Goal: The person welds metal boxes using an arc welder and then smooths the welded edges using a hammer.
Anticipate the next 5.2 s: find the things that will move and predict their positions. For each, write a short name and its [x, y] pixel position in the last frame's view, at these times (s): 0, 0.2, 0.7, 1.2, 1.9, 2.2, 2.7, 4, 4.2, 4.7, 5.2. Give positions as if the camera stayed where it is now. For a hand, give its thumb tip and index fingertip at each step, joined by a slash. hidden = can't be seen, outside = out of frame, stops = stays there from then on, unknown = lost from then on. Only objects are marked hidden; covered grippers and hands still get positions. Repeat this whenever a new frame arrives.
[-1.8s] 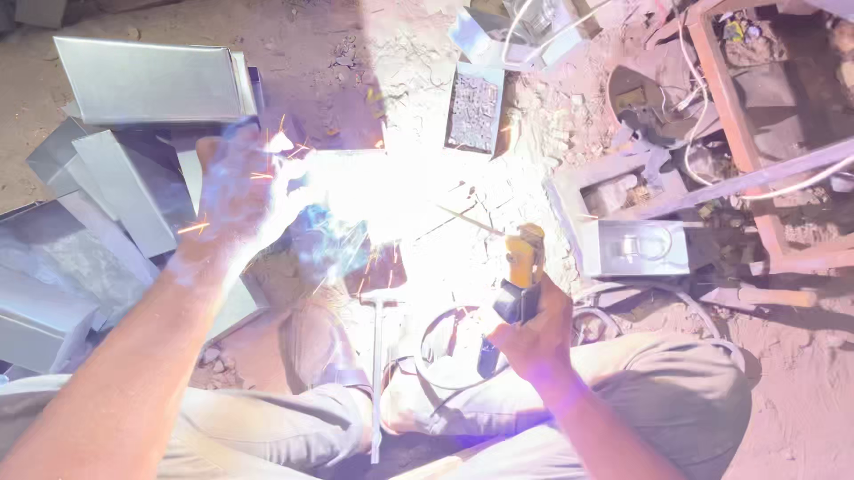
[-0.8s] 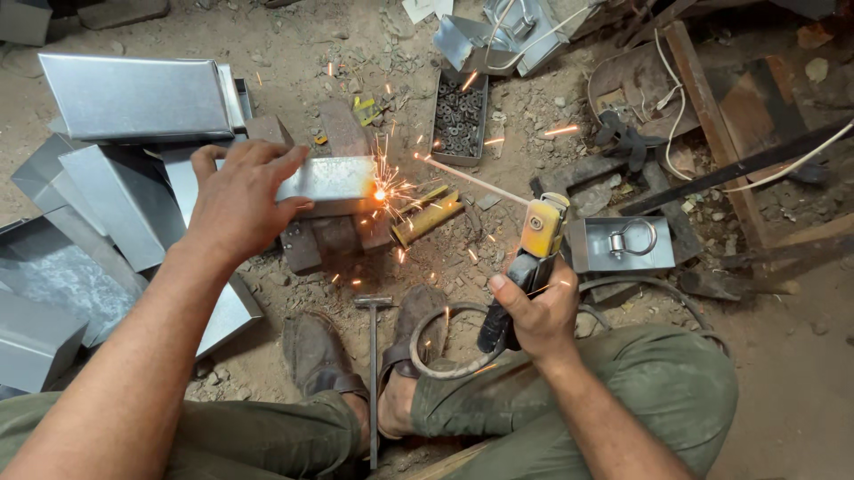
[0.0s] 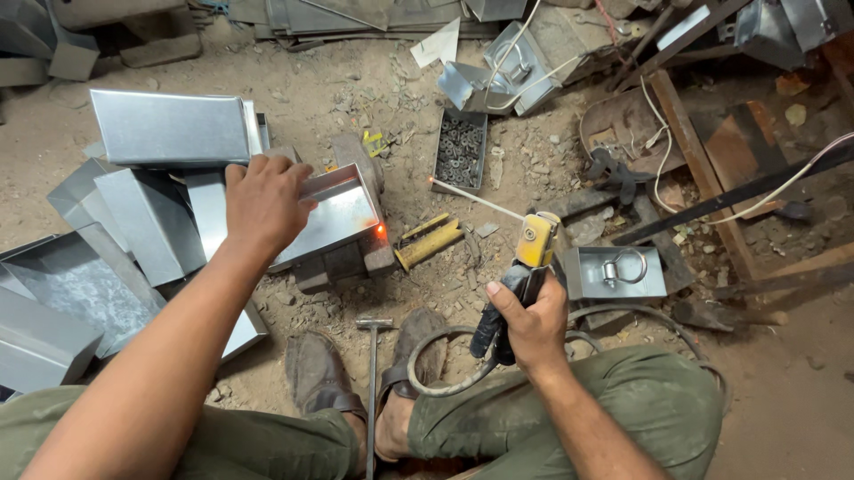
rectangular sheet metal box: [318, 217] [316, 218] [312, 200] [313, 200] [320, 194] [321, 195] [320, 194] [319, 201] stops
yellow and black electrode holder with rod: [520, 280] [523, 281] [517, 274] [494, 296] [492, 307] [497, 311] [493, 308] [491, 295] [493, 296] [496, 281] [492, 278]
left hand: [313, 202]/[308, 174] [289, 184]/[295, 190] [298, 215]/[305, 204] [304, 212]/[293, 203] [313, 220]/[285, 213] [317, 214]/[287, 213] [317, 216]/[288, 215] stops
right hand: [491, 285]/[506, 289] [492, 285]/[507, 288] [485, 278]/[503, 279] [467, 309]/[491, 298] [461, 319]/[482, 309] [469, 320]/[491, 307] [464, 321]/[489, 308] [465, 305]/[485, 298] [471, 311]/[483, 293] [468, 292]/[484, 289] [461, 288]/[483, 281]

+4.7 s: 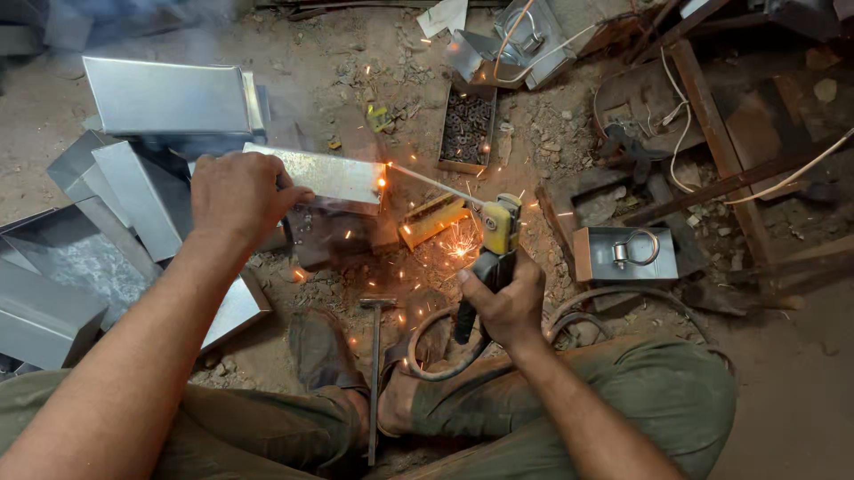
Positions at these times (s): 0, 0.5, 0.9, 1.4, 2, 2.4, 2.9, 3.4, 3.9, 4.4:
rectangular sheet metal box: [315, 179] [313, 181] [313, 180] [312, 178] [324, 186] [309, 197] [321, 191] stops
yellow and black electrode holder with rod: [491, 264] [487, 261] [491, 261] [506, 250] [508, 248] [496, 254] [485, 260] [482, 261] [489, 259] [484, 264]
left hand: [307, 198]/[282, 196] [310, 200]/[280, 193] [309, 199]/[283, 198] [306, 194]/[279, 210] [310, 182]/[320, 184] [313, 175]/[316, 159] [312, 217]/[310, 168] [317, 217]/[316, 166] [308, 215]/[309, 176] [319, 217]/[319, 173]
right hand: [462, 274]/[479, 271] [455, 270]/[478, 263] [466, 276]/[481, 253] [474, 256]/[494, 259] [477, 251]/[493, 251] [463, 263]/[485, 259] [450, 270]/[475, 256] [449, 271]/[474, 257] [457, 271]/[480, 254] [451, 275]/[475, 262]

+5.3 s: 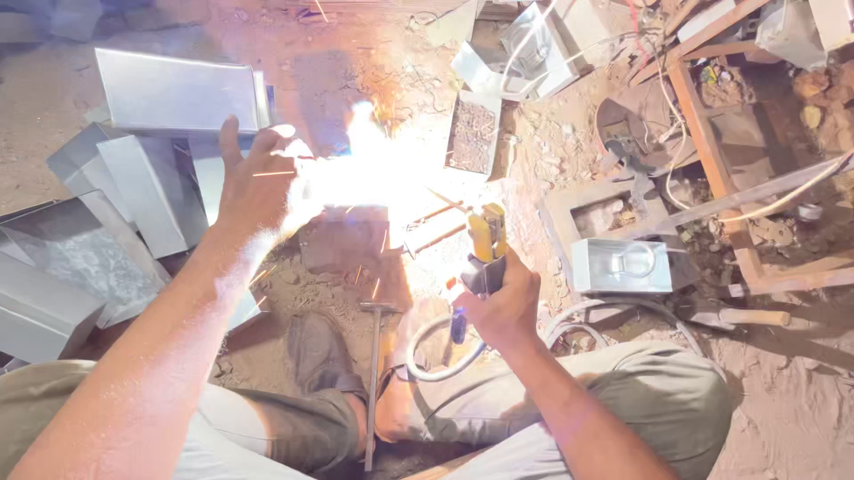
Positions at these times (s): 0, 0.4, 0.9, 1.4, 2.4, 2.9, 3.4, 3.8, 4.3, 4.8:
yellow and black electrode holder with rod: [484, 271] [484, 271] [484, 271] [482, 273] [497, 276] [493, 279] [493, 281] [491, 282] [501, 284] [497, 294]
left hand: [317, 203]/[319, 172] [325, 210]/[320, 166] [319, 212]/[320, 171] [316, 213]/[321, 170] [320, 218]/[321, 170] [485, 390]/[451, 317] [483, 390]/[452, 322] [478, 394]/[454, 322] [484, 393]/[457, 317] [483, 409]/[457, 357]
right hand: [458, 286]/[475, 262] [449, 279]/[473, 266] [452, 278]/[475, 260] [448, 280]/[474, 266] [464, 284]/[492, 274] [463, 284]/[486, 273] [460, 290]/[485, 282] [460, 290]/[483, 279] [470, 292]/[495, 279] [465, 305]/[487, 290]

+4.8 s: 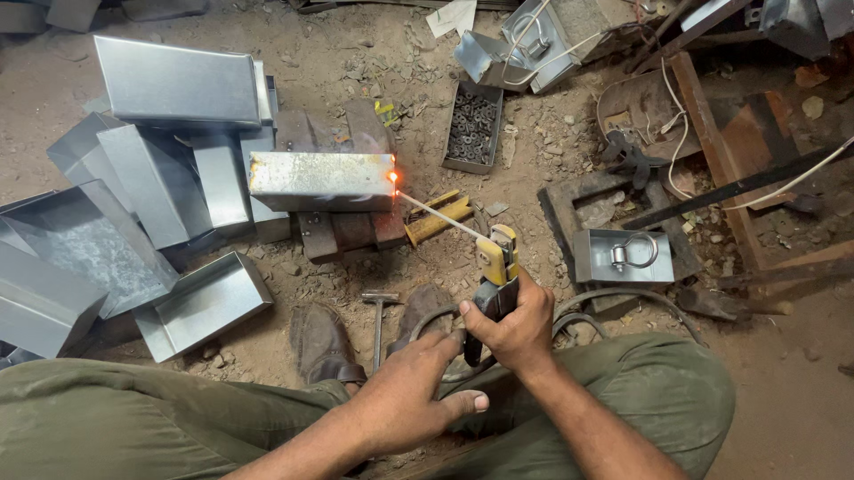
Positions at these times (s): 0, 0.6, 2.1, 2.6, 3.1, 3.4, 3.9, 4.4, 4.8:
rectangular sheet metal box: [322, 180] [322, 180] [322, 180] [322, 180] [331, 173] [330, 173] [329, 170] [333, 168] [329, 161]
yellow and black electrode holder with rod: [496, 291] [497, 287] [498, 291] [498, 282] [510, 283] [507, 267] [535, 253] [521, 252] [523, 249]
left hand: [481, 408]/[455, 354] [479, 403]/[468, 313] [482, 415]/[463, 339] [403, 317]/[385, 285] [334, 198]/[326, 142] [331, 195]/[323, 143] [325, 205]/[319, 162] [340, 157]/[342, 133] [310, 117]/[317, 125]
right hand: [463, 302]/[487, 286] [473, 306]/[487, 258] [465, 300]/[492, 286] [471, 293]/[490, 285] [512, 256]/[496, 270] [488, 278]/[497, 272] [518, 245]/[517, 246] [499, 245]/[505, 252] [496, 245]/[505, 251]

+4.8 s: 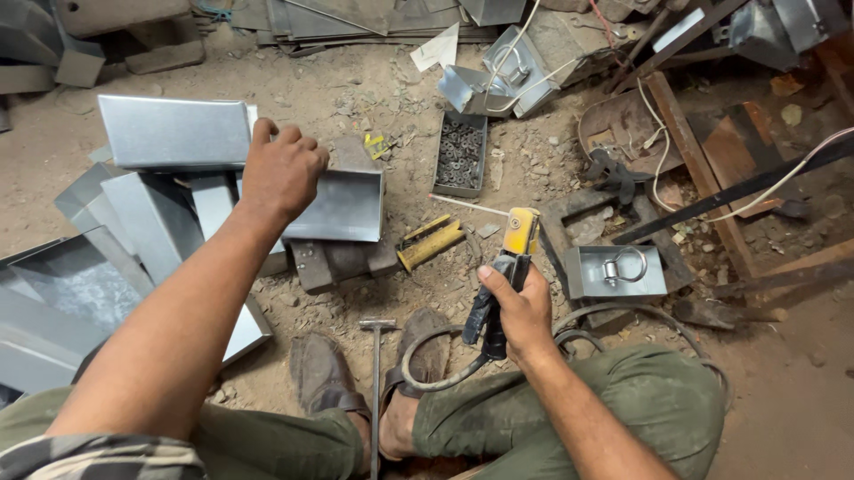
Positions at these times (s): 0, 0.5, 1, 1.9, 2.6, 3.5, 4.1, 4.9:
rectangular sheet metal box: [323, 204] [315, 209] [312, 213] [327, 213] [316, 203] [303, 204] [302, 208] [308, 212]
yellow and black electrode holder with rod: [508, 273] [493, 285] [488, 288] [521, 275] [509, 293] stops
small steel hammer: [376, 391] [376, 391] [376, 391] [376, 391] [372, 393] [382, 376] [374, 321] [368, 333]
left hand: [304, 164]/[311, 171] [312, 247]/[319, 210] [327, 290]/[328, 221] [353, 274]/[343, 225] [334, 246]/[344, 230] [339, 249]/[329, 219] [308, 226]/[292, 187] [321, 224]/[309, 194]
right hand: [485, 271]/[494, 276] [464, 284]/[484, 282] [463, 289]/[487, 278] [538, 252]/[525, 255] [356, 378]/[366, 353] [376, 334]/[384, 329] [425, 312]/[429, 315] [423, 324]/[428, 316]

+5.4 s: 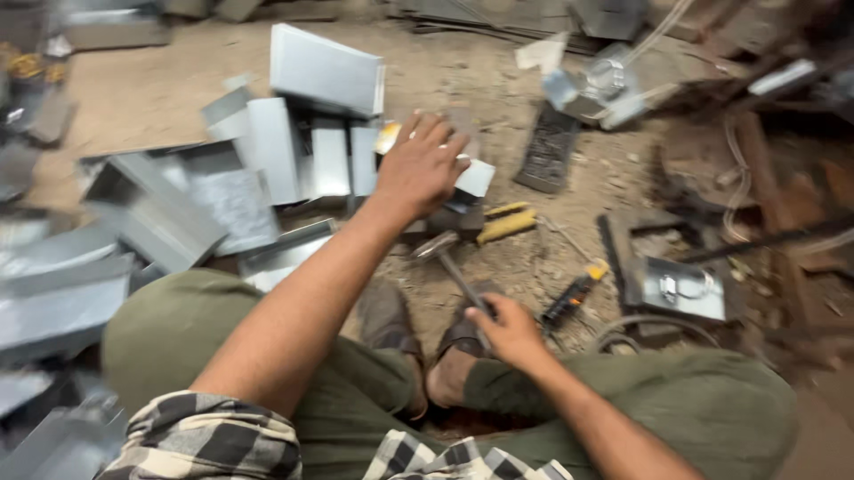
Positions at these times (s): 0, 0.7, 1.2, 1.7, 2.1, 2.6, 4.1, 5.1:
rectangular sheet metal box: [435, 165] [427, 167] [423, 168] [432, 174] [433, 169] [438, 172] [415, 181] [438, 179]
small steel hammer: [464, 285] [460, 276] [470, 251] [472, 258] [496, 237] [499, 238] [466, 265] [489, 263]
left hand: [467, 163]/[463, 138] [503, 141]/[479, 152] [497, 144]/[475, 149] [497, 141]/[481, 146] [497, 133]/[478, 141] [495, 134]/[478, 143] [478, 138]/[459, 156] [481, 140]/[461, 155]
right hand: [470, 312]/[476, 301] [427, 297]/[426, 266] [441, 287]/[448, 257] [451, 290]/[462, 262] [458, 277]/[452, 263] [461, 288]/[454, 262] [449, 296]/[452, 271] [480, 282]/[485, 283]

